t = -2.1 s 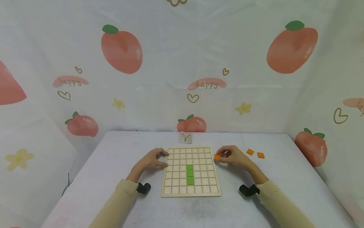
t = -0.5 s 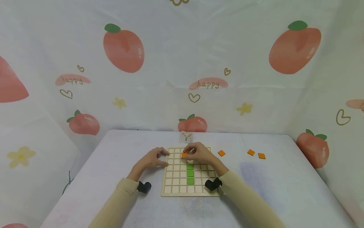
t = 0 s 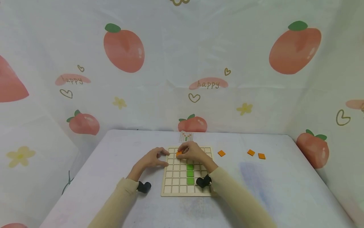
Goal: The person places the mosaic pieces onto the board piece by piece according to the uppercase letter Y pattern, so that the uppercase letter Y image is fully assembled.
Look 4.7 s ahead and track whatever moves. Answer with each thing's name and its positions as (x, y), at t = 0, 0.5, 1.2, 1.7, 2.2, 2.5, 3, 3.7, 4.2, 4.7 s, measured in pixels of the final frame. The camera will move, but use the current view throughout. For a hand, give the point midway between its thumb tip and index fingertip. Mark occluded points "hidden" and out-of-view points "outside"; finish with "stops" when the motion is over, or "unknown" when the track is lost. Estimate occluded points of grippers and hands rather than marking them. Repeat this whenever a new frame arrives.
right hand: (175, 156) (174, 156) (173, 157) (176, 156) (197, 156) (211, 157) (223, 156) (221, 154) stops

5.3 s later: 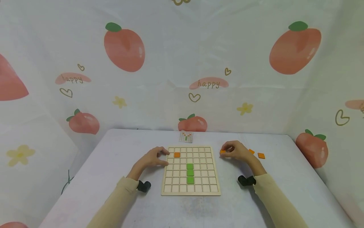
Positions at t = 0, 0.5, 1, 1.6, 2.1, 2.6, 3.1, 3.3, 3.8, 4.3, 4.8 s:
orange square mosaic tile: (222, 152) (222, 151) (216, 152) (204, 155) (195, 157) (187, 159) (184, 159) stops
right hand: (221, 155) (220, 154) (215, 155) (203, 157) (193, 159) (185, 160) (181, 161) stops

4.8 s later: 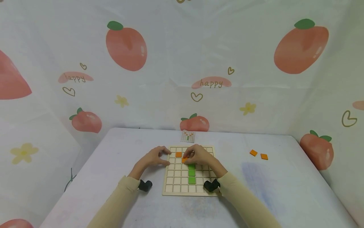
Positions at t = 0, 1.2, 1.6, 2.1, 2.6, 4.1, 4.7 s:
right hand: (182, 162) (198, 156) (208, 159) (228, 160) (244, 162) (254, 155) (252, 155)

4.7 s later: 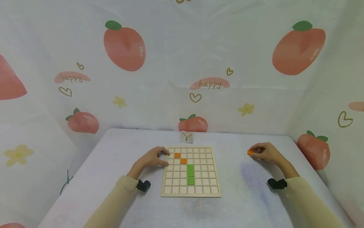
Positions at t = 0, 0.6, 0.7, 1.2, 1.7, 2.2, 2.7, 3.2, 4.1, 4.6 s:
orange square mosaic tile: (250, 153) (246, 149) (245, 149) (235, 148) (221, 149) (210, 152) (202, 155) (198, 159) stops
right hand: (251, 155) (246, 151) (245, 151) (234, 151) (221, 151) (209, 154) (199, 157) (196, 160) stops

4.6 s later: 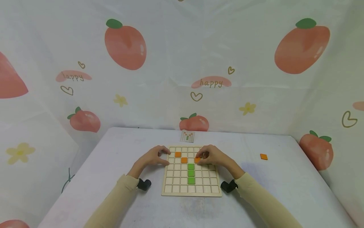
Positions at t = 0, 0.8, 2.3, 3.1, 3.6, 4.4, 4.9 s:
orange square mosaic tile: (264, 156) (264, 156) (264, 156) (264, 156) (260, 155) (245, 152) (238, 154)
right hand: (195, 162) (208, 158) (262, 155) (263, 159) (260, 157) (244, 154) (237, 157)

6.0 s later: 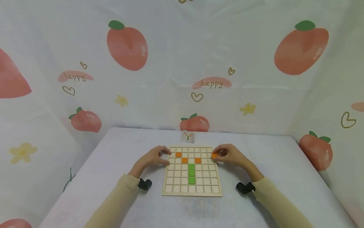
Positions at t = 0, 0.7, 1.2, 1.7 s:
orange square mosaic tile: (214, 156) (206, 154) stops
right hand: (212, 158) (203, 156) stops

